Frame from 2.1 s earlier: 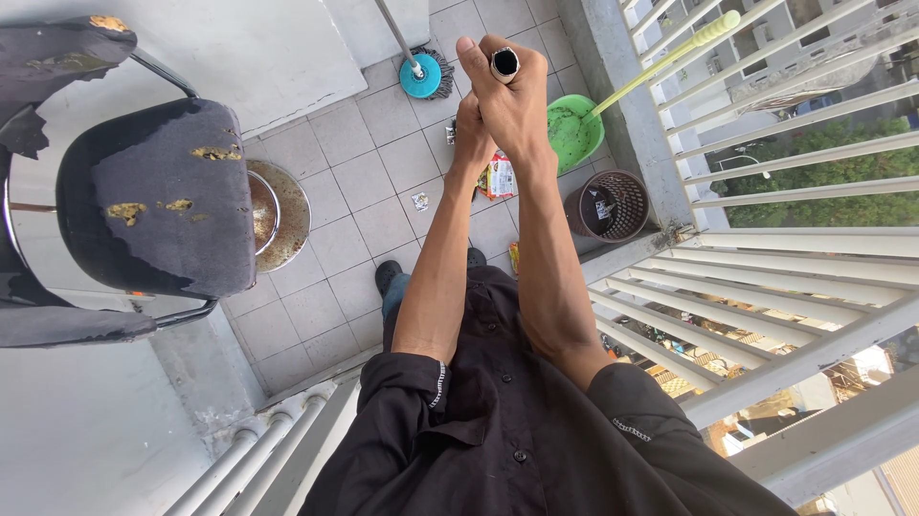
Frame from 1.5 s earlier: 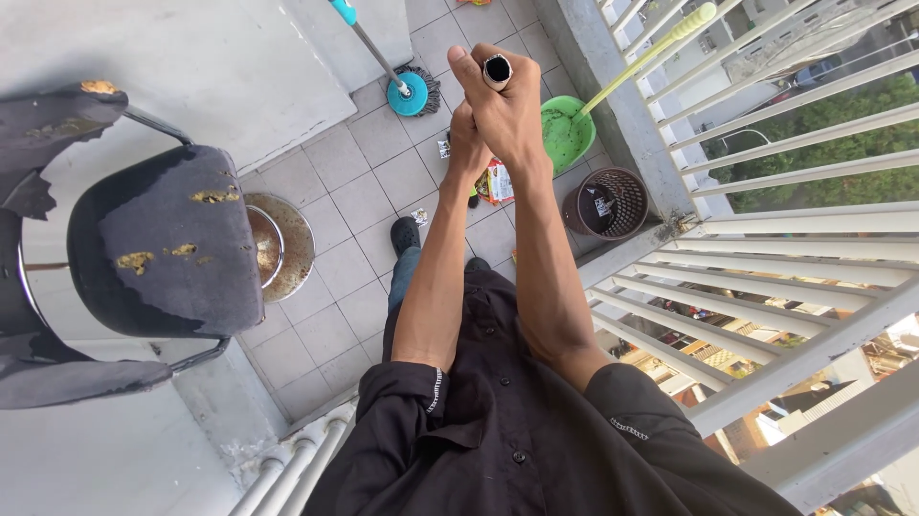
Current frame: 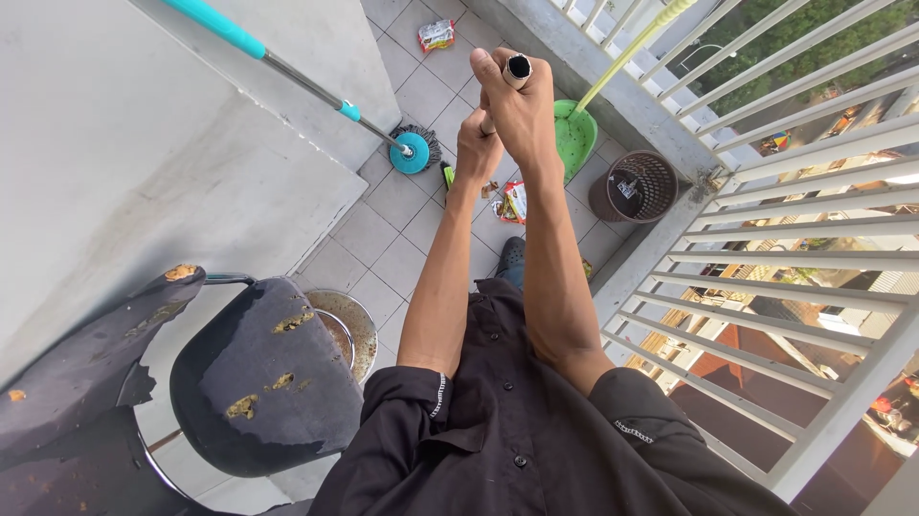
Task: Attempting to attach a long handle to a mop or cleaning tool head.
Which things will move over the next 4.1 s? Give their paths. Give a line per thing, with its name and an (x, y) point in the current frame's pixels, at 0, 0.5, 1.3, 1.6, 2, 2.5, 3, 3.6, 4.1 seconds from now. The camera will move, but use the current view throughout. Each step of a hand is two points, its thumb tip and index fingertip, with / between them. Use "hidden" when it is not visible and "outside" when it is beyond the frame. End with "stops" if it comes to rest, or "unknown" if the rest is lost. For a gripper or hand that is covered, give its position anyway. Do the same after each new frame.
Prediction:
long-handled broom with green and black head: (487, 126) (488, 129) (502, 118) (503, 110) (507, 81) (505, 49) (502, 42) stops
left hand: (502, 118)/(504, 126) (501, 123)/(509, 124) (523, 109)/(510, 130) (518, 95)/(519, 109) (526, 77)/(518, 92) (518, 50)/(522, 55) (522, 53)/(516, 59) (515, 46)/(515, 53) (514, 47)/(509, 61)
right hand: (477, 50)/(493, 98) (476, 56)/(490, 101) (489, 37)/(507, 83) (505, 25)/(512, 77) outside/(526, 49) outside/(524, 5) stops

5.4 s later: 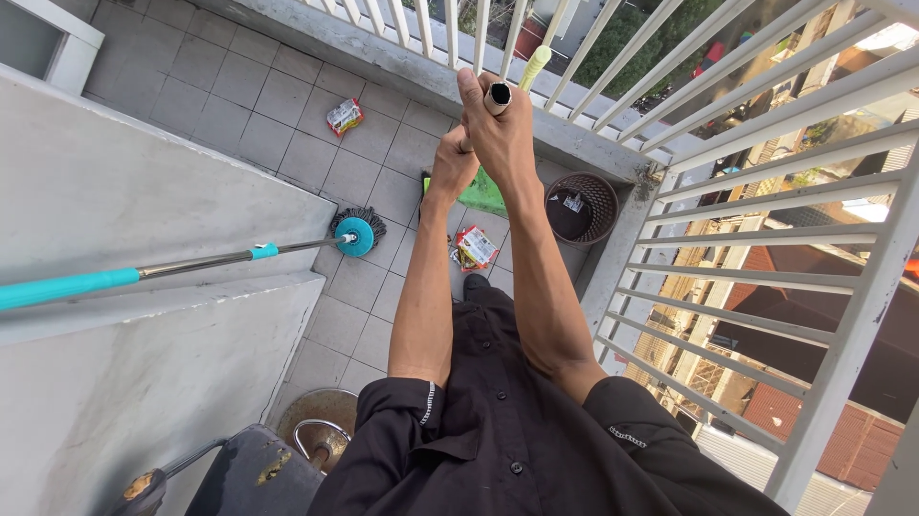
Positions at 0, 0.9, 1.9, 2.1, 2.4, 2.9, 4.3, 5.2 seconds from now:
long-handled broom with green and black head: (467, 145) (467, 150) (433, 183) (427, 189) (422, 193) (417, 198) (394, 223) (394, 227)
left hand: (482, 145)/(481, 149) (489, 142)/(485, 149) (448, 157)/(456, 169) (447, 174)/(451, 178) (443, 176)/(448, 180) (441, 177)/(443, 186) (409, 202)/(416, 205) (409, 208)/(413, 210)
right hand: (465, 72)/(474, 118) (452, 78)/(475, 126) (402, 121)/(432, 164) (393, 128)/(425, 168) (388, 134)/(424, 172) (365, 148)/(405, 180) (328, 179)/(369, 207) (333, 187)/(377, 211)

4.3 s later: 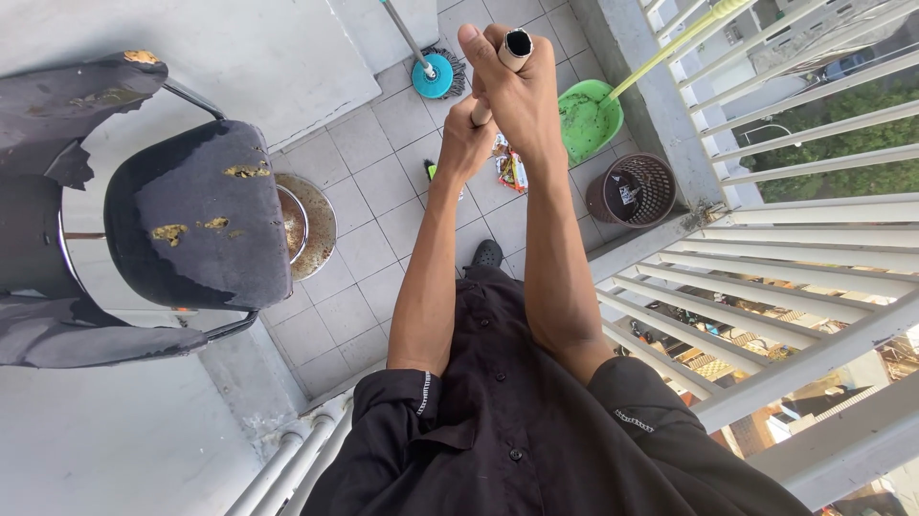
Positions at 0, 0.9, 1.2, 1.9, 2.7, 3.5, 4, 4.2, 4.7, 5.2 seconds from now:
right hand: (467, 25)/(481, 82) (462, 38)/(483, 91) (457, 42)/(480, 94) (456, 62)/(479, 105) (429, 88)/(463, 121) (460, 42)/(487, 88) (454, 40)/(483, 87) (455, 39)/(482, 89) (457, 38)/(481, 87) (463, 36)/(483, 85)

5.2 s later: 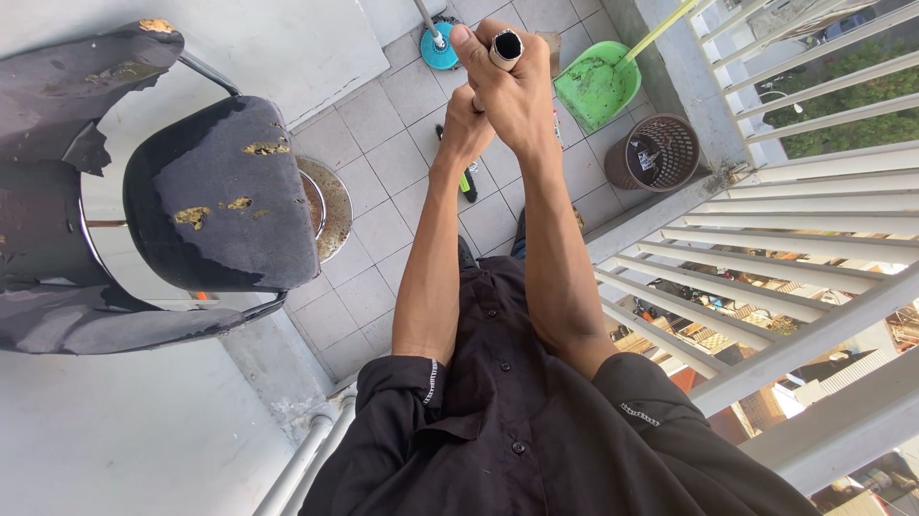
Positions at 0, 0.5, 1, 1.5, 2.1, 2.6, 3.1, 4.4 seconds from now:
long-handled broom with green and black head: (477, 105) (484, 102) (487, 100) (483, 103) (486, 108) (488, 102) (488, 103) (501, 97)
left hand: (509, 92)/(494, 115) (510, 92)/(502, 109) (508, 93)/(506, 105) (518, 103)/(507, 118) (519, 106)/(505, 122) (507, 100)/(499, 119) (505, 109)/(501, 121) (531, 104)/(516, 121)
right hand: (458, 28)/(480, 78) (469, 19)/(489, 74) (472, 17)/(494, 75) (457, 26)/(493, 76) (469, 23)/(496, 80) (492, 12)/(509, 72) (488, 9)/(505, 69) (500, 3)/(520, 66)

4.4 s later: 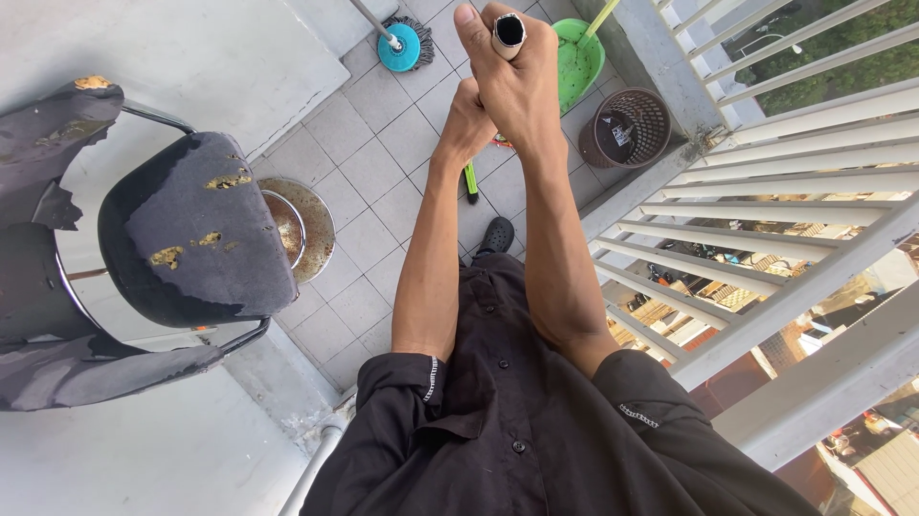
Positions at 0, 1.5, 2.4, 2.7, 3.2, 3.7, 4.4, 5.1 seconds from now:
long-handled broom with green and black head: (481, 97) (473, 96) (489, 95) (494, 94) (496, 92) (500, 84) (513, 89) (528, 77)
left hand: (516, 99)/(502, 118) (510, 101)/(495, 117) (527, 99)/(514, 104) (528, 86)/(517, 89) (530, 85)/(522, 97) (519, 69)/(520, 82) (531, 84)/(527, 92) (550, 76)/(550, 83)
right hand: (463, 6)/(492, 66) (458, 18)/(483, 72) (468, 16)/(501, 67) (471, 16)/(507, 67) (482, 13)/(513, 66) outside/(522, 62) outside/(535, 60) outside/(551, 45)

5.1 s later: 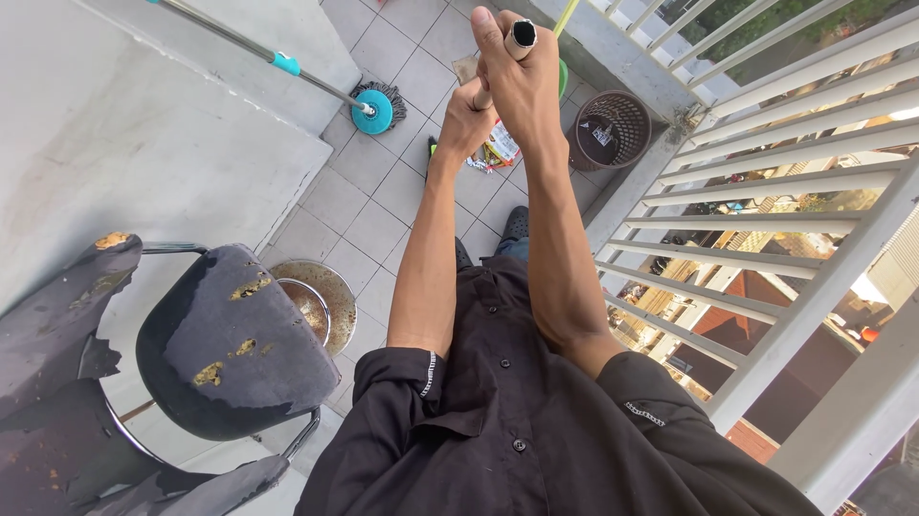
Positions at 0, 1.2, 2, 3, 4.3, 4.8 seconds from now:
long-handled broom with green and black head: (481, 99) (521, 102) (532, 95) (532, 100) (534, 88) (541, 79)
left hand: (502, 96)/(503, 102) (536, 89)/(534, 109) (548, 92)/(548, 100) (554, 91)/(549, 96) (559, 63)/(552, 72) (572, 56)/(561, 68)
right hand: (481, 11)/(495, 66) (531, 11)/(542, 70) (539, 3)/(549, 61) (521, 33)/(537, 74) (512, 38)/(536, 77) (526, 20)/(560, 67)

